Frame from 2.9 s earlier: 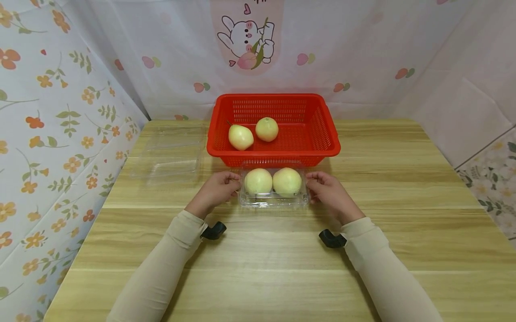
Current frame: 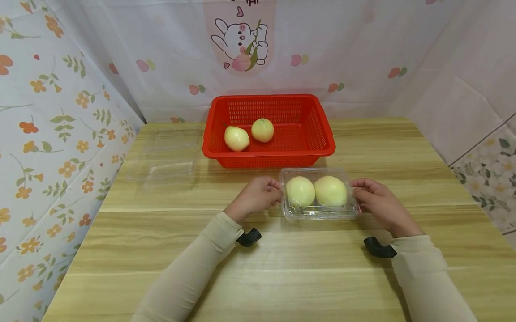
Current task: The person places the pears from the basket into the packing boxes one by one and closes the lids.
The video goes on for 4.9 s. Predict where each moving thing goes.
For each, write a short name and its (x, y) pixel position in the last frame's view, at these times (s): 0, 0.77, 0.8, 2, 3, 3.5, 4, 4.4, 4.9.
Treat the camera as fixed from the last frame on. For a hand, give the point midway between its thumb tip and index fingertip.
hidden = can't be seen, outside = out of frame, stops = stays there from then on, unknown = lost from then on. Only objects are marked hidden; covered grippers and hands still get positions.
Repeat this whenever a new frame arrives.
closed clear plastic box with two pears: (318, 193) (335, 196) (336, 196) (358, 201) stops
left hand: (285, 194) (301, 198) (301, 198) (325, 203) (323, 197) (289, 190) (262, 180) (248, 171) (228, 155)
right hand: (355, 188) (373, 191) (373, 191) (395, 196) (403, 193) (406, 179) (392, 165) (378, 158) (363, 150)

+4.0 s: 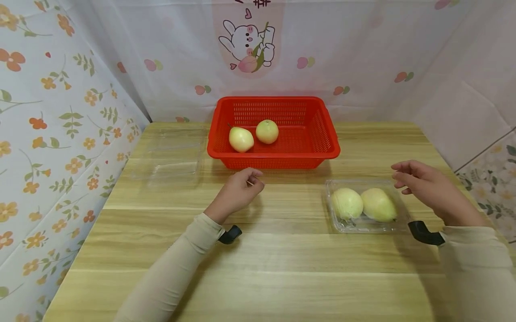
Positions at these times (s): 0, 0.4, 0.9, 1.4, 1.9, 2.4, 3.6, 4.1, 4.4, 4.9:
left hand: (266, 181) (253, 172) (233, 155) (216, 131) (213, 127) (214, 132) (214, 132) (199, 127) (173, 131) unknown
right hand: (397, 170) (383, 162) (368, 153) (354, 143) (344, 132) (336, 128) (332, 130) stops

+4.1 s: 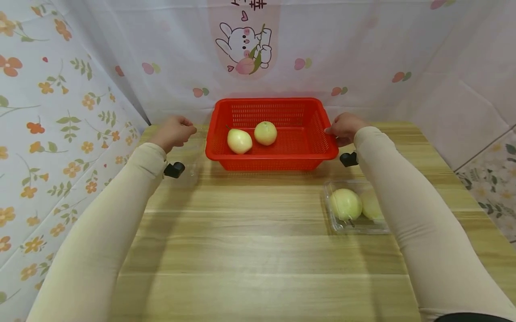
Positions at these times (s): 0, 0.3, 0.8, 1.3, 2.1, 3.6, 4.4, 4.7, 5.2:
empty open clear plastic clamshell box: (171, 160) (171, 160) (171, 160) (182, 161) (184, 166) (196, 186) (206, 195) (206, 196) (210, 198)
left hand: (196, 129) (171, 134) unknown

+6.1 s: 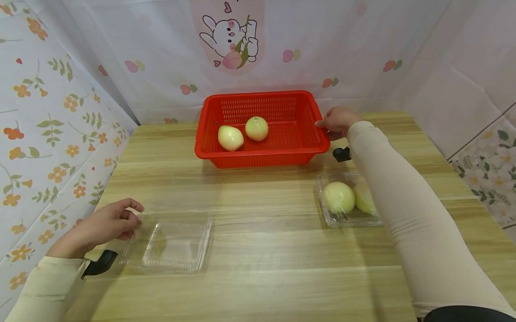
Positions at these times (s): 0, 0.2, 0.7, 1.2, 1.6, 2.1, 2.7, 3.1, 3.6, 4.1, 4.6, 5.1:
empty open clear plastic clamshell box: (174, 220) (182, 221) (203, 216) (216, 213) (230, 214) (242, 213) (253, 213) (260, 213) (265, 213) stops
left hand: (143, 218) (149, 219) (170, 216) (185, 213) (196, 216) (209, 215) (219, 215) (226, 216) (230, 214) (217, 185) (225, 142) (231, 118)

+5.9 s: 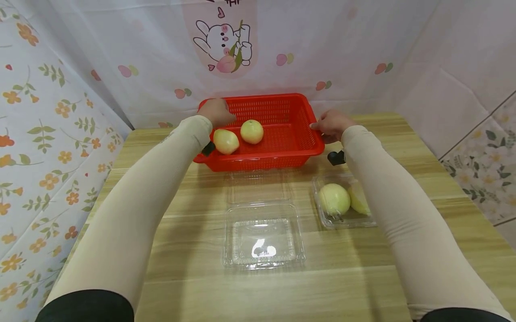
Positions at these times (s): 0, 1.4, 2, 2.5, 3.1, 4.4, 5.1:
pale yellow oval pear: (226, 141) (228, 144) (229, 144) (230, 144) (230, 144) (234, 127) (230, 127)
left hand: (231, 119) (236, 142) (238, 142) (240, 141) (237, 144) (243, 126) (239, 126)

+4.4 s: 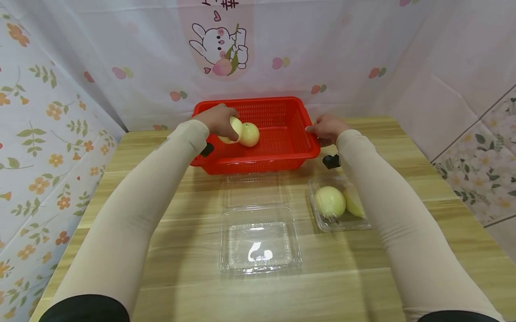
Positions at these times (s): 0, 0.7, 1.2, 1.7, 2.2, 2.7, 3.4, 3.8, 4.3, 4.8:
pale yellow oval pear: (230, 130) (226, 130) (228, 133) (230, 136) (235, 140) (239, 146) (252, 161) (257, 173) (258, 185) (264, 207)
left hand: (239, 129) (235, 129) (236, 131) (238, 136) (242, 139) (246, 145) (259, 161) (264, 173) (265, 187) (272, 209)

